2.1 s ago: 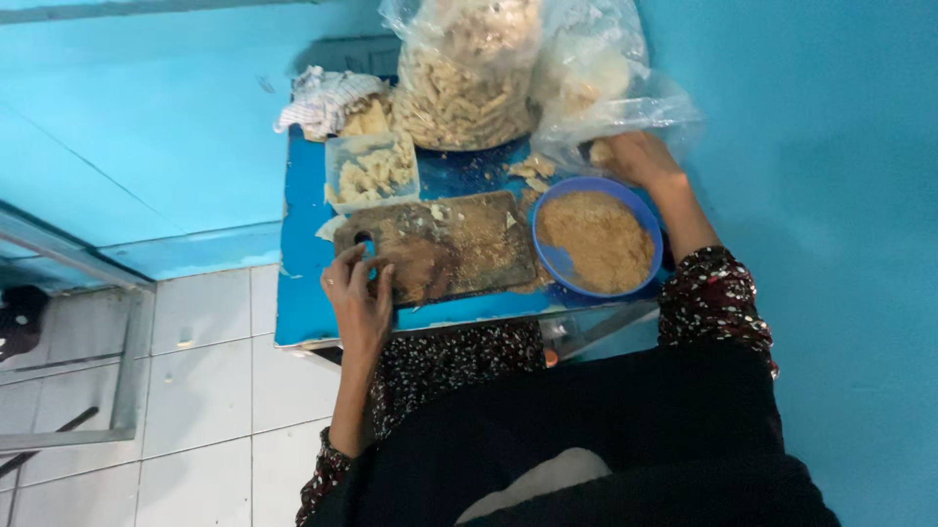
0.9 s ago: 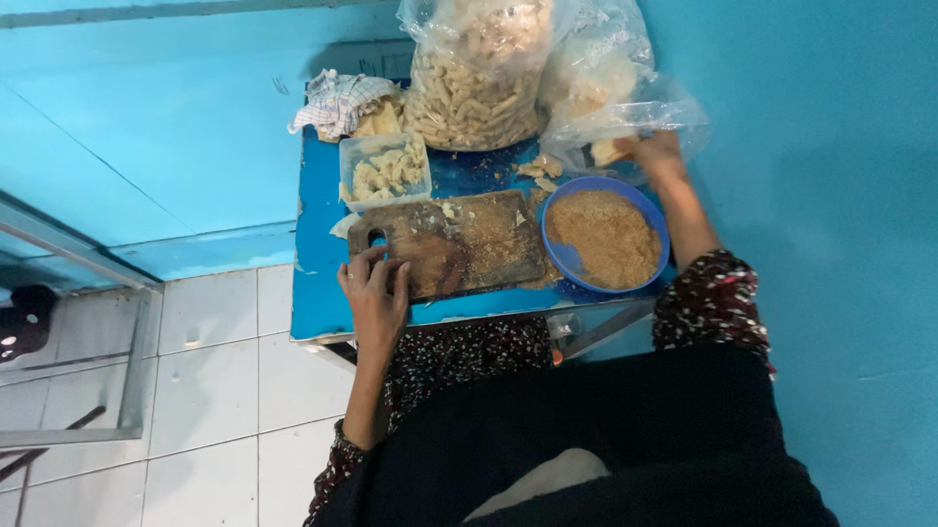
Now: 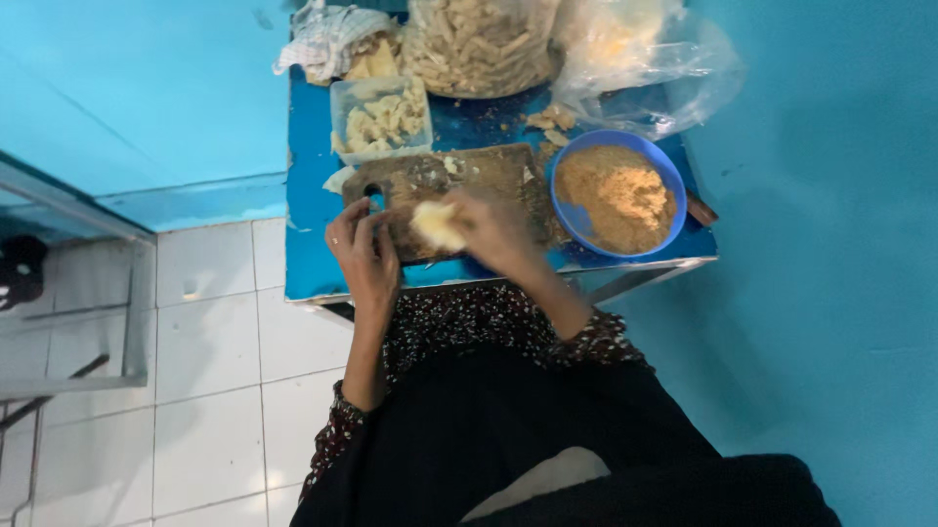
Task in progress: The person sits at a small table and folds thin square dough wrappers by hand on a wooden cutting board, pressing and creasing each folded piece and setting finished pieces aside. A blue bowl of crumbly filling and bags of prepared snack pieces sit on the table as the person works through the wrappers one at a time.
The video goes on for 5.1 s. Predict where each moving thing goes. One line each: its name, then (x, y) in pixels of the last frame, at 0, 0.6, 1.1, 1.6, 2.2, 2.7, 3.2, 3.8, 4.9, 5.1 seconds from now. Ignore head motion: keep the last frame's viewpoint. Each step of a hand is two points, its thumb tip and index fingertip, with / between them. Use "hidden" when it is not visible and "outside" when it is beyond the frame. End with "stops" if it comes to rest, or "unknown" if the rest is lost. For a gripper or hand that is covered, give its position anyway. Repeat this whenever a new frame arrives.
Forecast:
stack of pale yellow dough wrappers: (440, 224) (468, 205) (426, 229) (395, 225) (388, 245) (293, 263) (287, 251) stops
thin square dough wrapper: hidden hidden hidden hidden hidden (436, 198) (381, 220) (413, 223) (421, 234) (427, 230)
left hand: (384, 226)/(383, 216) (376, 223)/(372, 213) (423, 236)/(407, 211) (393, 230)/(393, 207) (389, 244)/(374, 222) (306, 259)/(277, 242) (389, 232)/(385, 228) (407, 231)/(403, 222) (410, 235)/(404, 231) (400, 232)/(397, 230)
right hand: (453, 218)/(449, 199) (483, 205)/(481, 178) (436, 224)/(432, 190) (424, 225)/(417, 205) (452, 214)/(445, 214) (456, 190)/(447, 184) (400, 231)/(396, 218) (424, 220)/(422, 211) (428, 236)/(432, 218) (440, 223)/(446, 205)

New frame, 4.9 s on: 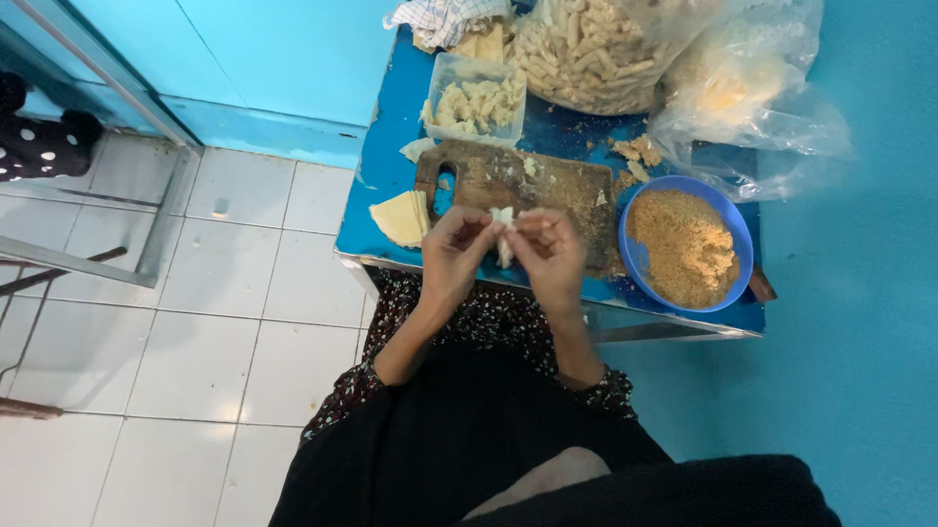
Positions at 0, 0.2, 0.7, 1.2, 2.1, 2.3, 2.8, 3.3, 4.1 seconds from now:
thin square dough wrapper: (507, 230) (514, 228) (538, 185) (497, 201) (507, 217) (505, 210) (521, 230) (493, 222) (511, 215)
thin square dough wrapper: hidden (492, 224) (441, 208) (459, 211) (429, 203) stops
left hand: (497, 228)/(493, 222) (488, 222)/(484, 219) (422, 206)/(420, 206) (435, 210)/(431, 208) (479, 214)/(475, 202) (496, 219)/(492, 205) (495, 233)/(494, 213) (469, 221)/(487, 217) (494, 217)/(490, 200)
right hand: (512, 234)/(523, 218) (528, 225)/(540, 209) (529, 204)/(540, 189) (514, 215)/(518, 198) (527, 216)/(529, 207) (520, 223)/(523, 211) (547, 225)/(543, 206) (511, 244)/(526, 214) (513, 203)/(526, 168)

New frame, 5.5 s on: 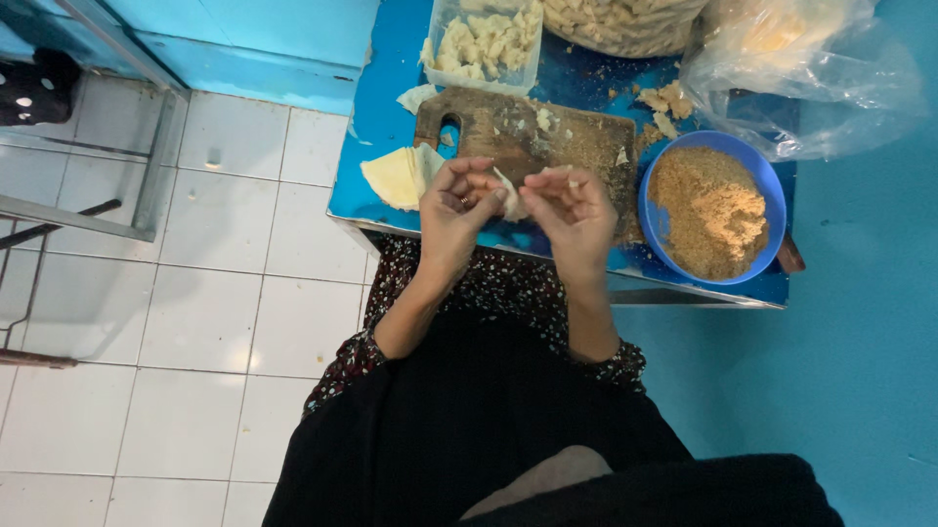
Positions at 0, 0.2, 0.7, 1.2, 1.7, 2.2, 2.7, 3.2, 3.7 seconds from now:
thin square dough wrapper: (509, 196) (509, 193) (516, 201) (510, 183) (469, 173) (472, 187) (498, 180) stops
left hand: (500, 194)/(489, 163) (499, 195)/(491, 165) (498, 194)/(492, 159) (486, 190)/(494, 165) (486, 211)/(488, 180) (463, 168)/(469, 147) (486, 173)/(485, 148) (481, 203)/(483, 181) (488, 219)/(492, 185)
right hand: (527, 196)/(544, 174) (522, 201)/(550, 159) (531, 208)/(548, 145) (531, 182)/(554, 119) (569, 153)/(539, 120) (564, 174)/(542, 155) (507, 192)/(555, 117) (516, 187)/(531, 114) (528, 180)/(491, 147)

